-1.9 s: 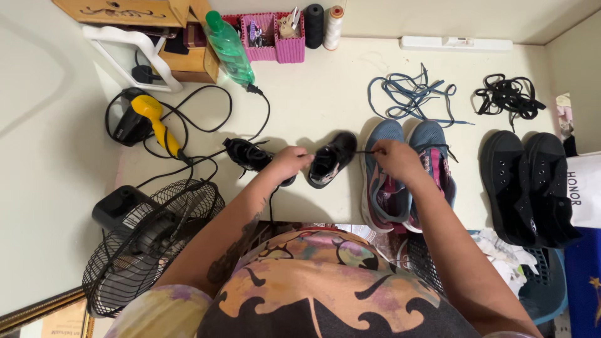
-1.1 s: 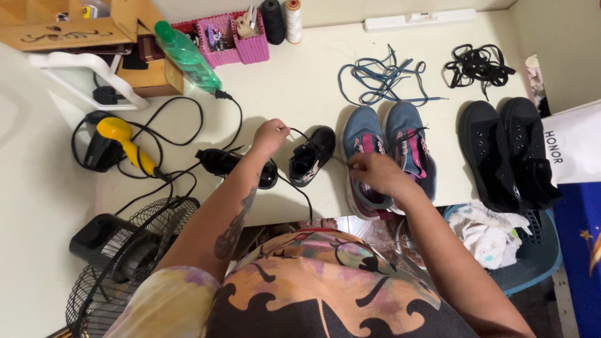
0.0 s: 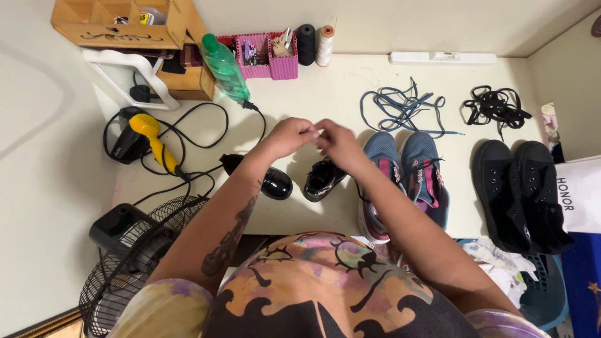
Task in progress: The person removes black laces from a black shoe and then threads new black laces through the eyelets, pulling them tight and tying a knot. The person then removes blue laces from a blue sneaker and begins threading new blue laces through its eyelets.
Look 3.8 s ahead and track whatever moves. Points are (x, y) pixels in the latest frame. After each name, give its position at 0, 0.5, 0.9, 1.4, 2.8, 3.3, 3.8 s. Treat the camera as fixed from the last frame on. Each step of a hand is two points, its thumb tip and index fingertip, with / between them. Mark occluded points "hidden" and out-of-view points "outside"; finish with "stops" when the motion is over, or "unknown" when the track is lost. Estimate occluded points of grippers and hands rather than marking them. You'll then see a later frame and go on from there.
small glossy black boot: (325, 178) (325, 178) (330, 183) (339, 178) (330, 173) (323, 179) (318, 175)
black shoelace: (318, 136) (325, 144) (341, 173) (348, 171) (340, 135) (342, 134) (333, 143)
left hand: (313, 136)/(310, 139) (305, 138)/(305, 147) (323, 166)/(327, 168) (338, 170)/(339, 174) (339, 138)/(339, 136) (328, 138)/(327, 126) (312, 167)/(311, 149)
right hand: (320, 141)/(320, 133) (332, 153)/(338, 141) (338, 189)/(341, 185) (348, 190)/(359, 174) (331, 178)/(333, 163) (326, 179)/(331, 166) (346, 130)/(354, 125)

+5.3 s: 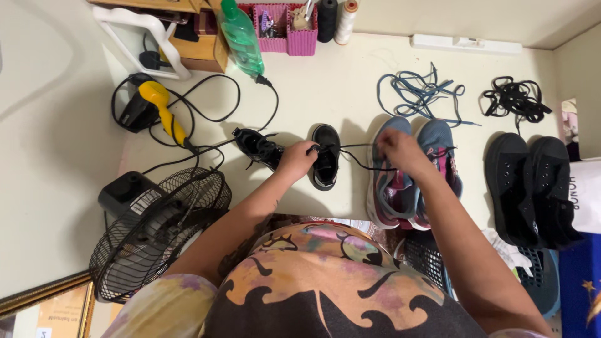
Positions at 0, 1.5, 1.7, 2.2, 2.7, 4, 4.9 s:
black shoelace: (354, 147) (387, 116) (391, 115) (384, 121) (342, 153) (324, 152) (312, 119)
left hand: (317, 153)/(317, 146) (316, 155)/(302, 152) (312, 155)/(304, 144) (313, 154)/(308, 138) (311, 160)/(309, 150) (308, 156)/(310, 141) (284, 100)/(277, 95)
right hand: (379, 145)/(379, 145) (459, 96)/(463, 94) (482, 96)/(483, 92) (443, 109)/(444, 100) (344, 144)/(343, 140) (325, 151)/(324, 148) (333, 155)/(341, 145)

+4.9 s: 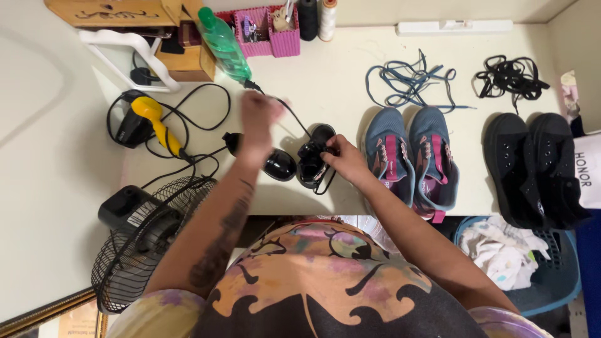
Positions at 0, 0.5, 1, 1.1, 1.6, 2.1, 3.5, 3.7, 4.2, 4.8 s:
small glossy black boot: (316, 156) (317, 155) (323, 157) (323, 159) (320, 158) (320, 158) (330, 103) (323, 110) (316, 149) (318, 156)
black shoelace: (299, 122) (288, 135) (312, 143) (293, 145) (328, 156) (344, 143) (329, 119) (327, 126) (320, 150) (329, 154)
left hand: (269, 105)/(262, 101) (256, 115)/(259, 101) (309, 137)/(300, 138) (302, 131)/(292, 135) (306, 154)/(302, 154) (302, 154)/(298, 163) (323, 140)/(303, 107) (315, 141)/(303, 116) (311, 156)/(305, 155) (313, 150)/(308, 145)
right hand: (324, 156)/(331, 146) (324, 158)/(333, 149) (336, 162)/(340, 165) (339, 164)/(343, 165) (340, 152)/(340, 146) (363, 136)/(363, 140) (340, 143)/(353, 124) (339, 148)/(350, 128) (329, 167)/(333, 149) (344, 136)/(348, 142)

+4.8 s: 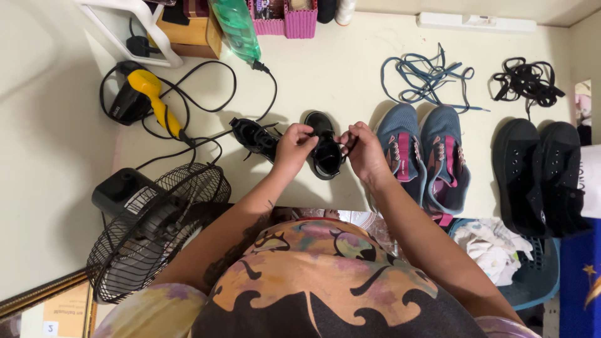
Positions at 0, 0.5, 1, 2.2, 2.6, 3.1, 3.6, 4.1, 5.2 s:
small glossy black boot: (323, 146) (320, 148) (320, 153) (310, 141) (315, 145) (314, 146) (323, 142) (325, 118) (326, 123)
black shoelace: (335, 145) (322, 141) (325, 146) (315, 143) (321, 142) (330, 145) (327, 144) (327, 127) (326, 133)
left hand: (319, 139)/(313, 133) (313, 137)/(313, 139) (317, 146)/(314, 147) (312, 132)/(301, 135) (321, 128)/(309, 130) (300, 136)/(296, 140) (313, 143)/(307, 155) (319, 139)/(308, 133) (320, 150)/(307, 145)
right hand: (352, 126)/(355, 133) (327, 139)/(325, 136) (326, 145)/(328, 142) (320, 154)/(330, 144) (327, 148)/(334, 145) (329, 139)/(336, 143) (331, 151)/(334, 141) (338, 149)/(343, 132) (331, 148)/(338, 137)

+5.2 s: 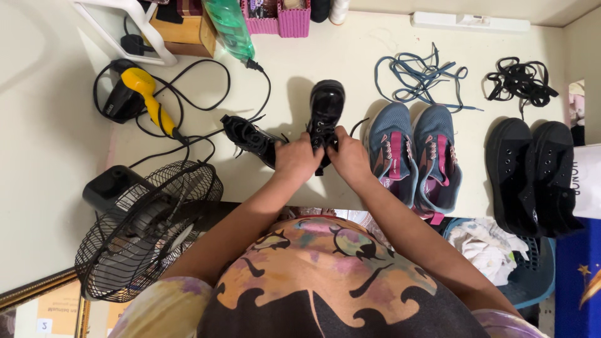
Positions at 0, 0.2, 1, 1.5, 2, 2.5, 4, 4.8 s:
small glossy black boot: (326, 122) (324, 121) (326, 144) (326, 144) (326, 144) (326, 147) (320, 148) (324, 144)
black shoelace: (325, 132) (323, 131) (318, 135) (348, 131) (362, 109) (364, 96) (338, 126) (294, 116)
left hand: (320, 150)/(306, 145) (314, 142)/(303, 140) (299, 128)/(296, 140) (311, 130)/(310, 126) (325, 109)/(321, 114) (323, 120)/(314, 111) (309, 138)/(310, 143) (222, 67)/(229, 71)
right hand: (330, 147)/(338, 136) (334, 140)/(340, 134) (347, 134)/(348, 144) (375, 134)/(376, 125) (421, 115)/(423, 112) (442, 104)/(435, 99) (324, 141)/(326, 139) (335, 148)/(340, 136)

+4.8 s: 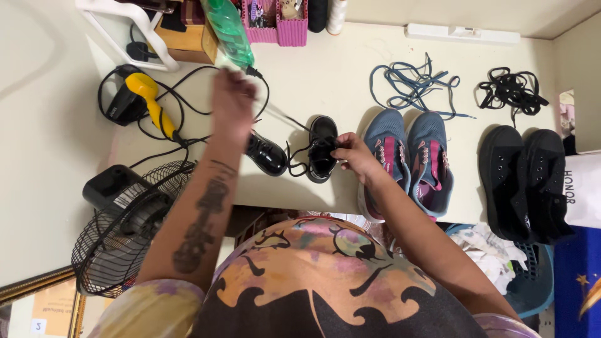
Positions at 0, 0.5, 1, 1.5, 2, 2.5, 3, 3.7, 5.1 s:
black shoelace: (293, 121) (301, 176) (304, 171) (310, 143) (308, 165) (325, 115) (321, 113) (317, 137) (320, 127)
left hand: (224, 73)/(231, 77) (318, 147)/(320, 136) (318, 149)/(316, 147) (303, 147)/(307, 144) (316, 135)/(316, 133) (299, 118)/(296, 119) (299, 120)/(297, 127) (310, 131)/(308, 131) (329, 113)/(326, 111)
right hand: (333, 153)/(338, 142) (332, 150)/(338, 136) (336, 147)/(344, 134) (328, 122)/(325, 122) (329, 138)/(331, 128) (349, 119)/(352, 118) (340, 113)/(342, 112) (331, 149)/(331, 142) (336, 143)/(338, 144)

